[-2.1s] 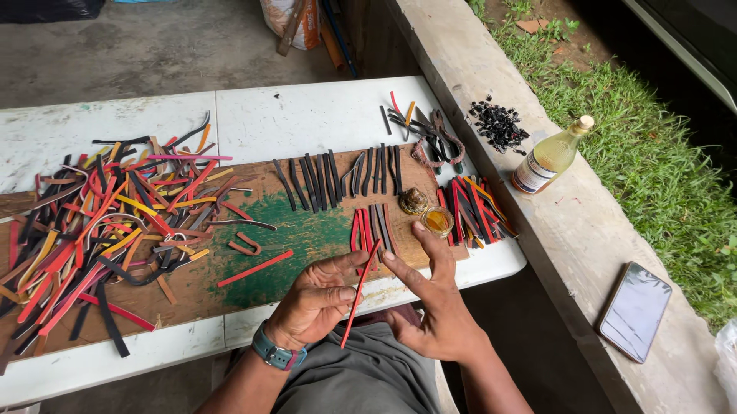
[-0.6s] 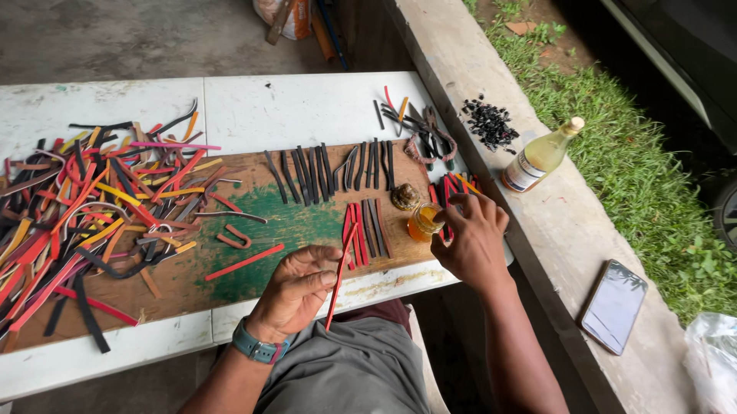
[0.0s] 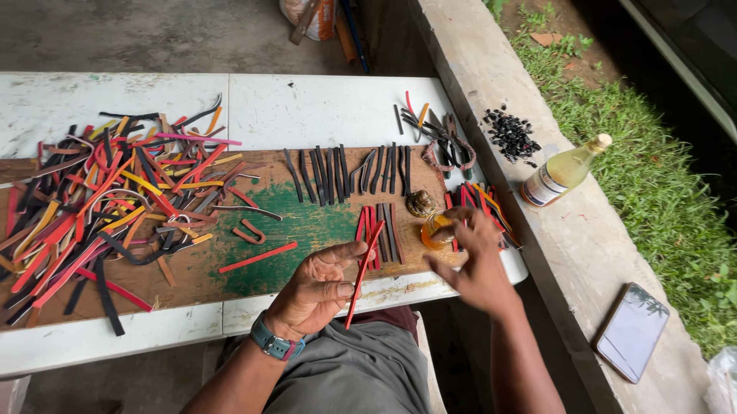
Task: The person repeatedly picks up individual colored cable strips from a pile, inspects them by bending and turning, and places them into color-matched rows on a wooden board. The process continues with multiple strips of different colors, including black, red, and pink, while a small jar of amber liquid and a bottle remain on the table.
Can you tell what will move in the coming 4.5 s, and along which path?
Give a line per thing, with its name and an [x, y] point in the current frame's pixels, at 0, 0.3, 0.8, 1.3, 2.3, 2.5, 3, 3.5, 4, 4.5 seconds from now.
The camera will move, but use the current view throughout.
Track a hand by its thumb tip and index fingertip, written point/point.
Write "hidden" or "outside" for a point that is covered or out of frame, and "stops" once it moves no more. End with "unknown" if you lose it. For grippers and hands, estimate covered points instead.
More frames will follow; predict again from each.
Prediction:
orange-red strip: [363, 274] [388, 272] [369, 276] [369, 267] [420, 284] [385, 263] [377, 239] [372, 226] stops
orange-red strip: [258, 258] [258, 258] [258, 258] [258, 258] [258, 258] [258, 258] [258, 258] [289, 247] [297, 247] [365, 289]
left hand: [350, 290]/[364, 248] [353, 286]/[369, 244] [353, 281]/[369, 236] [350, 281]/[366, 230] [344, 302]/[362, 246] [347, 288]/[354, 239] [359, 254]/[359, 221] [290, 252]/[287, 244] [293, 235]/[293, 224] [352, 279]/[361, 246]
right hand: [431, 268]/[436, 240] [380, 320]/[372, 264] [379, 323]/[369, 277] [372, 343]/[360, 304] [383, 281]/[383, 237] [427, 256]/[438, 210] [482, 271]/[510, 230] [455, 251]/[463, 226] [439, 244]/[447, 222] [437, 299]/[436, 250]

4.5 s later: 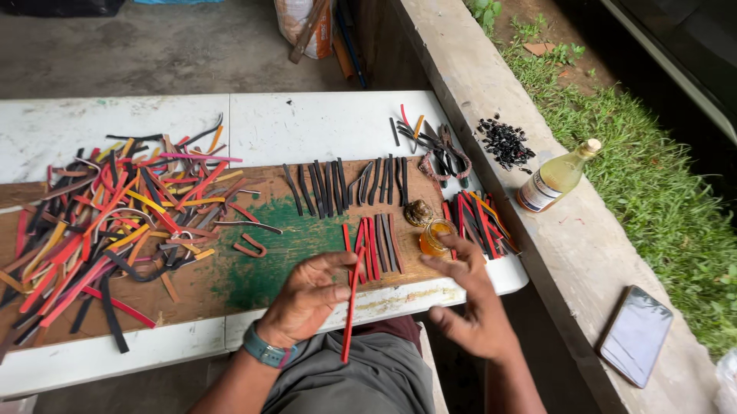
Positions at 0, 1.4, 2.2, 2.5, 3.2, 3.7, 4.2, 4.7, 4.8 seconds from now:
orange-red strip: [352, 305] [373, 296] [358, 305] [356, 302] [357, 282] [351, 275] [354, 279] [346, 253] [348, 250]
left hand: [345, 293]/[353, 259] [360, 290]/[369, 252] [354, 294]/[367, 254] [349, 293]/[358, 259] [345, 309]/[358, 251] [339, 315]/[355, 245] [339, 327]/[359, 253] [348, 281]/[345, 234] [349, 273]/[347, 229]
right hand: [430, 312]/[428, 262] [456, 253]/[462, 228] [386, 335]/[375, 281] [379, 347]/[367, 301] [366, 348]/[359, 296] [359, 365]/[351, 335] [364, 385]/[353, 342] [440, 329]/[445, 286] [449, 326]/[454, 285]

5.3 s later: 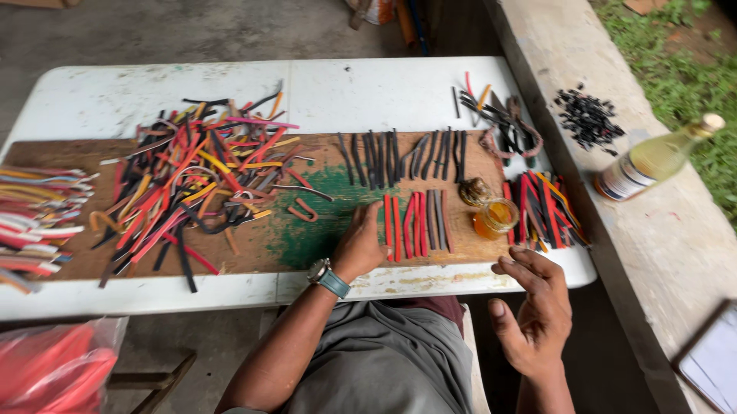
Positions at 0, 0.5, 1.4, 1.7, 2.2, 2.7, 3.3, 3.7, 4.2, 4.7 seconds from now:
pink-red strip: [193, 253] [193, 253] [193, 253] [166, 260] [238, 182] [342, 179] [403, 224] [430, 245] [409, 242] [409, 260]
left hand: [389, 249]/[379, 201] [385, 248]/[380, 225] [211, 197]/[204, 199] [191, 249]/[196, 246] [237, 201]/[236, 198] [354, 194]/[355, 175] [387, 238]/[400, 203] [396, 255]/[410, 221] [386, 247]/[397, 217] [396, 260]/[412, 228]
right hand: [491, 299]/[505, 263] [492, 293]/[508, 259] [470, 276]/[481, 255] [475, 259]/[488, 238] [504, 238]/[516, 207] [503, 239]/[514, 209] [454, 274]/[457, 213] [467, 245]/[479, 202] [510, 225]/[514, 209] [432, 280]/[440, 212]

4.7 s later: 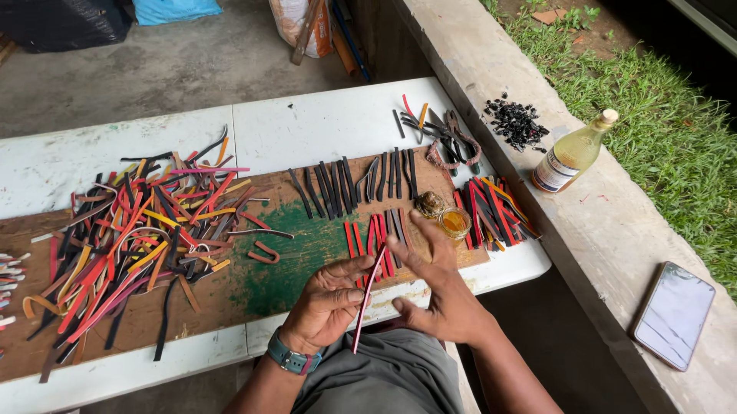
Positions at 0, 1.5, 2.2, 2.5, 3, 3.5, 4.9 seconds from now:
pink-red strip: [365, 299] [359, 289] [359, 299] [358, 299] [357, 297] [346, 292] [346, 292]
left hand: [359, 294]/[369, 259] [350, 288]/[356, 261] [355, 296]/[366, 263] [354, 294]/[365, 263] [353, 294]/[361, 264] [338, 303]/[346, 263] [337, 303]/[348, 261]
right hand: [396, 307]/[391, 241] [446, 244]/[451, 213] [393, 312]/[393, 246] [390, 324]/[377, 269] [371, 331]/[358, 290] [444, 238]/[442, 221] [370, 352]/[356, 307]

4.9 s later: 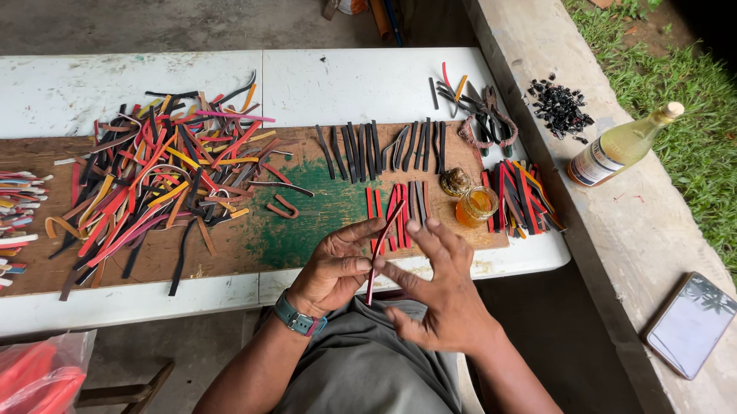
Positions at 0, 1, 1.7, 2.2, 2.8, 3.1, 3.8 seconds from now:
pink-red strip: [377, 253] [372, 242] [374, 223] [394, 233] [389, 234] [383, 241] [363, 236]
left hand: [365, 263]/[380, 223] [364, 256]/[365, 229] [362, 253]/[369, 214] [381, 266]/[391, 219] [373, 272]/[386, 226] [370, 272]/[383, 225] [359, 267]/[362, 226]
right hand: [393, 315]/[386, 268] [384, 338]/[380, 300] [478, 221]/[479, 202] [421, 313]/[416, 256] [394, 328]/[385, 289] [393, 308]/[386, 259] [434, 279]/[439, 232]

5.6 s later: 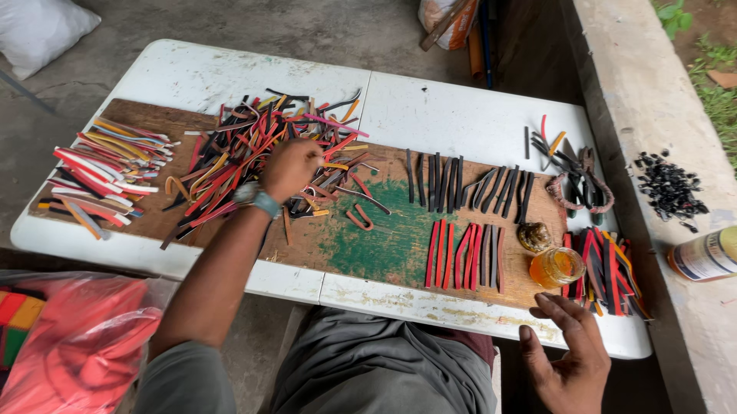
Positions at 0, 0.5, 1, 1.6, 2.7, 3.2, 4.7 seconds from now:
red strip: hidden hidden hidden [378, 202] [465, 299] [464, 307] [454, 285]
left hand: [322, 159]/[320, 159] [323, 165]/[311, 157] [311, 145]/[309, 146] [372, 209]/[367, 203] [458, 292]/[468, 275] [457, 300]/[475, 273] [442, 292]/[459, 261]
right hand: [524, 328]/[542, 299] [559, 284]/[578, 258] [548, 287]/[565, 259] [568, 308]/[582, 287] [523, 338]/[518, 279] [507, 333]/[511, 274] [571, 277]/[581, 257]

